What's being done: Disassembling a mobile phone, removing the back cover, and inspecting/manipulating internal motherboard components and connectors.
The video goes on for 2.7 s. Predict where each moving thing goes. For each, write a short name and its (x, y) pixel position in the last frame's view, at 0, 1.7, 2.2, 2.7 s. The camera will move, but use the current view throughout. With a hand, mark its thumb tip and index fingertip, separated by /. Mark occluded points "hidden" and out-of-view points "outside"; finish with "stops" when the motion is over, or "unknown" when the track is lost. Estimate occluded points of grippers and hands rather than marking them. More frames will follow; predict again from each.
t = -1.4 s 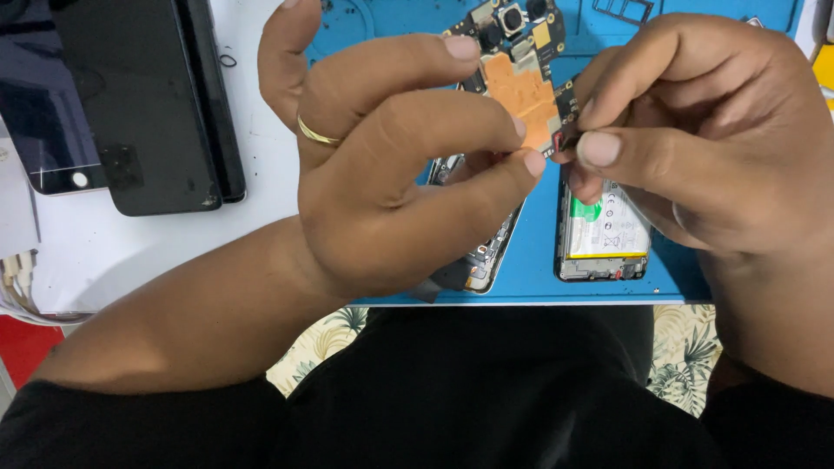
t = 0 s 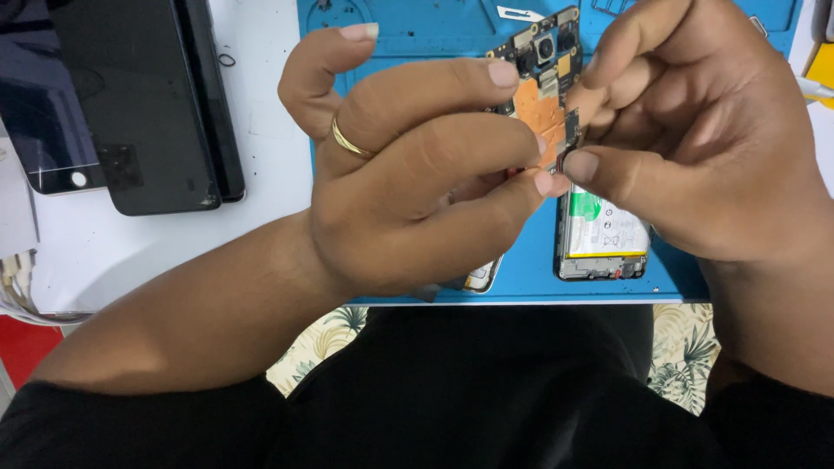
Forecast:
phone motherboard with copper foil: (541, 98) (537, 76) (532, 74) (522, 72)
left hand: (543, 141)/(526, 202) (501, 71)/(443, 108) (501, 69)/(466, 88) (498, 65)/(475, 46)
right hand: (563, 165)/(600, 87) (581, 80)/(591, 66) (574, 71)/(576, 48) (608, 95)/(612, 66)

